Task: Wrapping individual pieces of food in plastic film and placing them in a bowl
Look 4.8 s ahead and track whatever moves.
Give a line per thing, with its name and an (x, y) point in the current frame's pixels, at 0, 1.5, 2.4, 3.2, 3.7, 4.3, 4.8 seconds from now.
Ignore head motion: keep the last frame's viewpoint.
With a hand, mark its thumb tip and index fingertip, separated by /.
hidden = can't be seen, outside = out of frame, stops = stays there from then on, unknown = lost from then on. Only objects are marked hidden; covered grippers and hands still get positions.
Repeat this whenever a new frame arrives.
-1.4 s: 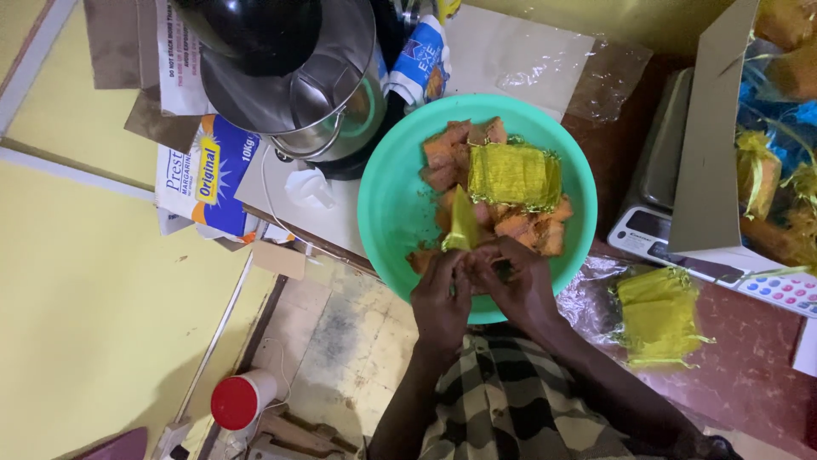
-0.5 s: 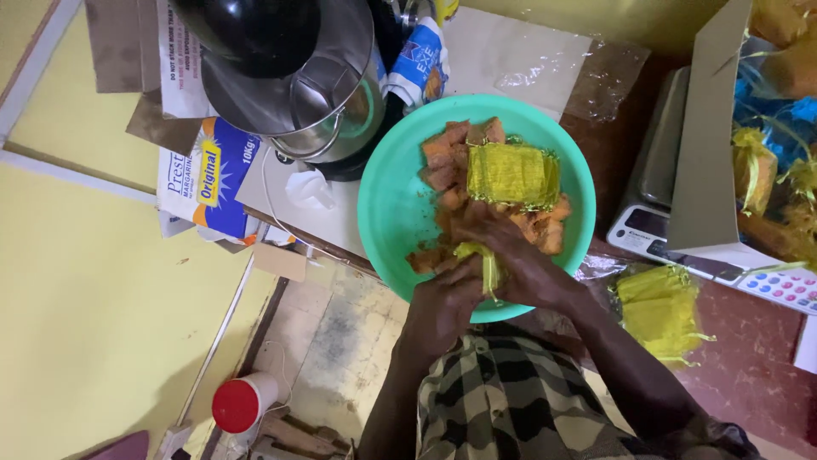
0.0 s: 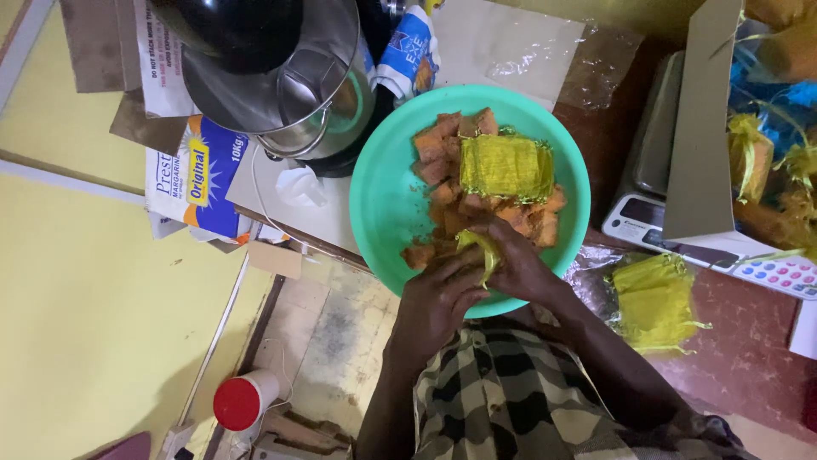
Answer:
yellow mesh drawstring pouch: (479, 252) (502, 240) (495, 243) (480, 251) (481, 247) (482, 233) (488, 226)
orange-brown cake piece: (417, 256) hidden (421, 236) (466, 251) (472, 247) (481, 236) (490, 228)
left hand: (494, 287)/(486, 274) (425, 266)/(421, 244) (425, 243)/(406, 220) (477, 253)/(462, 220) (492, 252)/(469, 211) (502, 255)/(467, 205) (499, 265)/(477, 250)
right hand: (475, 280)/(470, 230) (476, 248)/(487, 218) (477, 251)/(484, 215) (474, 260)/(479, 233) (493, 262)/(474, 223) (468, 254)/(476, 208) (473, 244)/(494, 192)

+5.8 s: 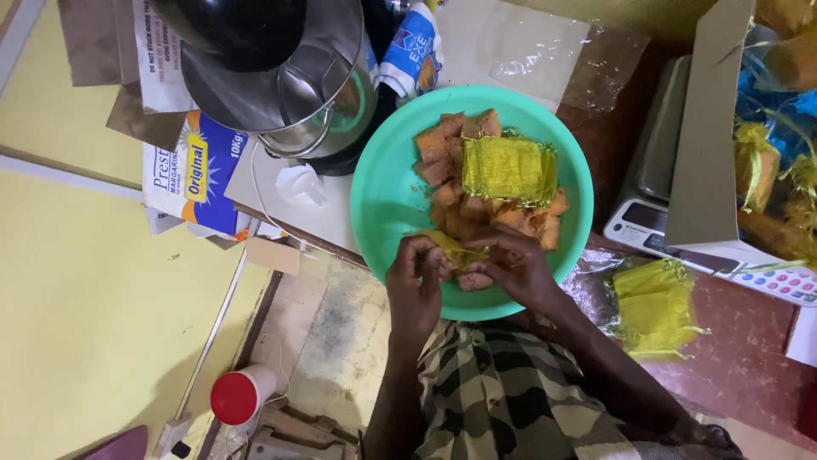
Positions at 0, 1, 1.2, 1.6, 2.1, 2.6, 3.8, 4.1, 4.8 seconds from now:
yellow mesh drawstring pouch: (456, 252) (466, 253) (466, 253) (476, 241) (464, 251) (473, 260) outside outside hidden
orange-brown cake piece: (477, 243) (470, 258) (469, 258) (484, 252) (483, 256) (482, 262) outside outside hidden
left hand: (431, 248)/(437, 254) (430, 254)/(436, 263) (424, 257)/(428, 266) (406, 254)/(409, 264) (448, 265)/(454, 243) (455, 266)/(454, 244) (444, 271)/(438, 258) (443, 272)/(447, 255) (464, 270)/(459, 258)
right hand: (470, 264)/(469, 243) (491, 237)/(494, 236) (508, 228)/(512, 233) (535, 214)/(539, 217) (462, 277)/(462, 274) (478, 277)/(478, 261) outside outside (482, 238)/(482, 204)

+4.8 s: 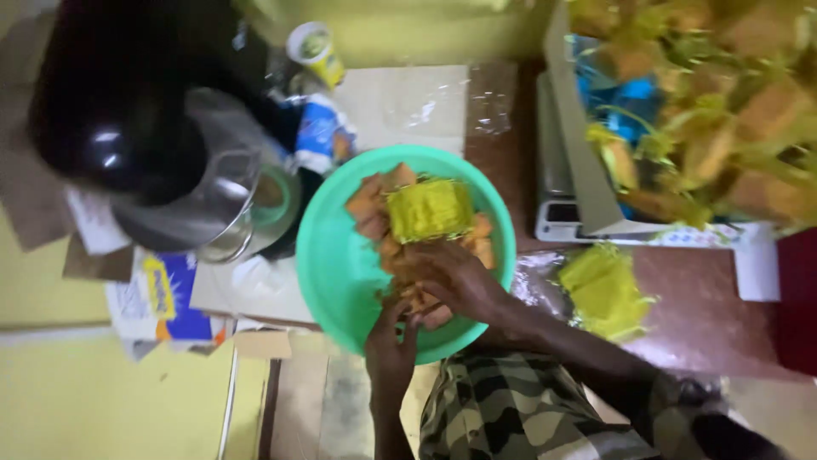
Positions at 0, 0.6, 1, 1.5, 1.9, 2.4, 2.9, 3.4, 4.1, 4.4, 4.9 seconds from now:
yellow mesh drawstring pouch: hidden (427, 212) (427, 212) (427, 212) (427, 212) (418, 209) (415, 212) (403, 224) (401, 296) (378, 294) (387, 298)
left hand: (416, 316)/(412, 304) (423, 312)/(411, 302) (418, 305)/(412, 309) (422, 309)/(409, 299) (418, 306)/(410, 305) (411, 306)/(401, 305) (410, 303)/(404, 309) (404, 309)/(394, 310) (359, 311)/(363, 307) (332, 312)/(337, 310) (351, 319)/(357, 325)
right hand: (421, 282)/(411, 252) (418, 293)/(422, 263) (423, 285)/(423, 257) (419, 276)/(422, 252) (401, 280)/(413, 256) (409, 236)/(404, 220) (423, 226)/(424, 225) (412, 239)/(418, 240) (411, 283)/(410, 270) (413, 280)/(410, 272) (407, 273)/(407, 264)

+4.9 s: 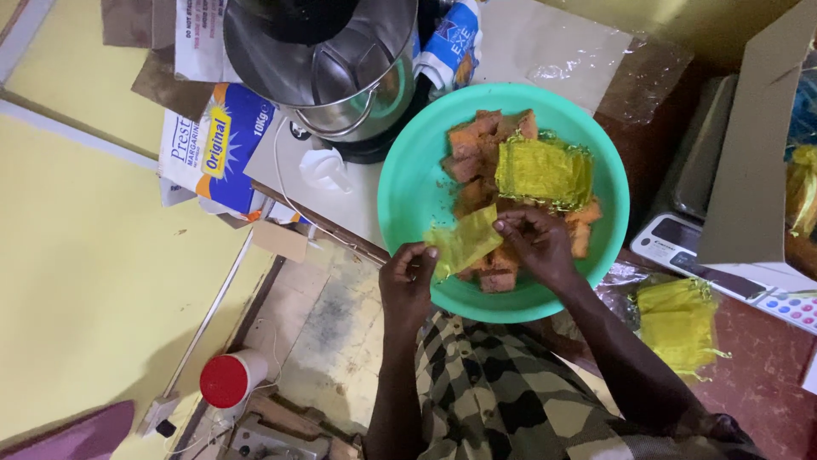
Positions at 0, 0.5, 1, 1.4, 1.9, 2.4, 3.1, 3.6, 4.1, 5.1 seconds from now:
yellow mesh drawstring pouch: (465, 241) (474, 247) (486, 252) (481, 248) (485, 244) (473, 251) (477, 251) (485, 258) (518, 243) (528, 232)
left hand: (433, 246)/(435, 254) (469, 239)/(458, 251) (474, 245)/(476, 250) (469, 244)/(460, 245) (505, 265)/(497, 244) (483, 270)/(478, 274) (484, 266)/(470, 285) (502, 282)/(496, 280) (427, 234)/(430, 218) (467, 261)/(468, 240)
right hand: (498, 225)/(500, 216) (461, 291)/(469, 212) (468, 283)/(474, 212) (485, 283)/(478, 219) (479, 259)/(485, 211) (461, 279)/(459, 216) (465, 293)/(465, 210) (477, 301)/(467, 239) (486, 252)/(497, 220) (496, 234)/(519, 208)

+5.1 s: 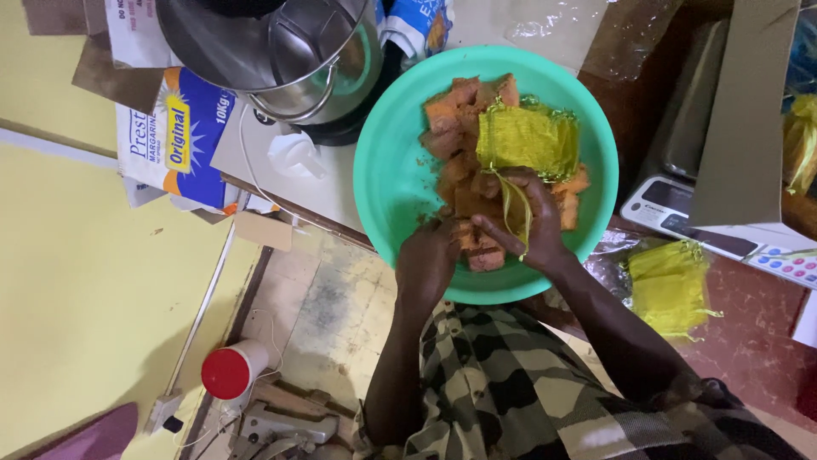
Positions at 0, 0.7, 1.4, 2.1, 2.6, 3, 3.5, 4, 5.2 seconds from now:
yellow mesh drawstring pouch: (514, 211) (513, 212) (510, 211) (486, 226) (482, 225) (473, 234) (472, 228) (466, 219) (472, 232)
pinkish-brown cake piece: (486, 258) (486, 258) (489, 254) (430, 238) (459, 241) (460, 245) (462, 233) (463, 222) (471, 229)
left hand: (454, 243)/(453, 221) (492, 262)/(475, 248) (488, 258)/(476, 232) (417, 246)/(419, 227) (446, 249)/(437, 228) (456, 252)/(448, 235) (478, 236)/(448, 201) (467, 234)/(445, 209) (454, 240)/(456, 208)
right hand: (480, 216)/(503, 187) (480, 221)/(499, 190) (482, 217)/(499, 189) (472, 263)/(480, 195) (465, 241)/(475, 198) (473, 233)/(468, 206) (468, 238)/(462, 208) (460, 245)/(469, 196) (486, 206)/(483, 201)

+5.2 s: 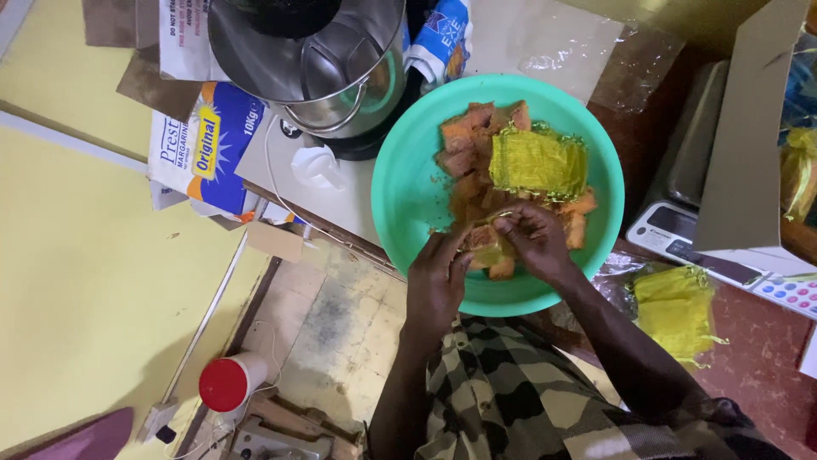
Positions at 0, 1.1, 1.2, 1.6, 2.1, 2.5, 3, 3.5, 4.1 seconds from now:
yellow mesh drawstring pouch: (484, 244) (471, 236) (470, 234) (468, 248) (470, 232) (473, 214) (470, 232) stops
pinkish-brown cake piece: (483, 240) (473, 245) (471, 241) (470, 250) (480, 241) (474, 215) hidden hidden (478, 233)
left hand: (466, 249)/(470, 219) (443, 240)/(438, 233) (438, 240)/(433, 233) (449, 263)/(439, 253) (402, 240)/(396, 238) (443, 241)/(432, 231) (480, 251)/(457, 224) (457, 246)/(462, 220) (451, 245)/(443, 221)
right hand: (498, 221)/(495, 216) (505, 217)/(495, 211) (510, 214)/(499, 210) (499, 226)/(493, 221) (533, 199)/(524, 205) (519, 199)/(511, 207) (490, 235)/(482, 235) (481, 242)/(474, 239) (479, 245)/(472, 211)

